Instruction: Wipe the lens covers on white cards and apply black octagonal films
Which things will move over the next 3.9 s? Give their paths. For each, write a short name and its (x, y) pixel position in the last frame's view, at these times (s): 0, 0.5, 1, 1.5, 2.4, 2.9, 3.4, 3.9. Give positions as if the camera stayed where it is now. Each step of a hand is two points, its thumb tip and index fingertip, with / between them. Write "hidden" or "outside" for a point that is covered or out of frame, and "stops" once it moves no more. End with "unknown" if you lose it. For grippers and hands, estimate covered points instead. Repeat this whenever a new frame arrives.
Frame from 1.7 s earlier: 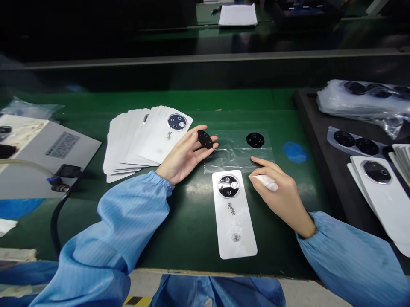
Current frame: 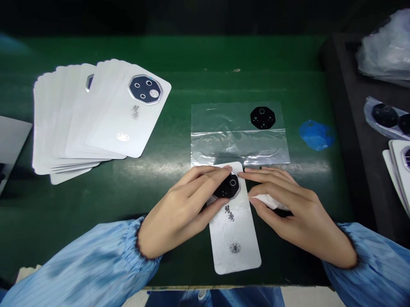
left hand: (225, 199)/(232, 168) (225, 199)/(231, 167) (224, 196)/(229, 160) (224, 195)/(227, 161) (227, 198)/(230, 170) (228, 197)/(228, 171) (228, 195)/(226, 169) (227, 196)/(225, 162)

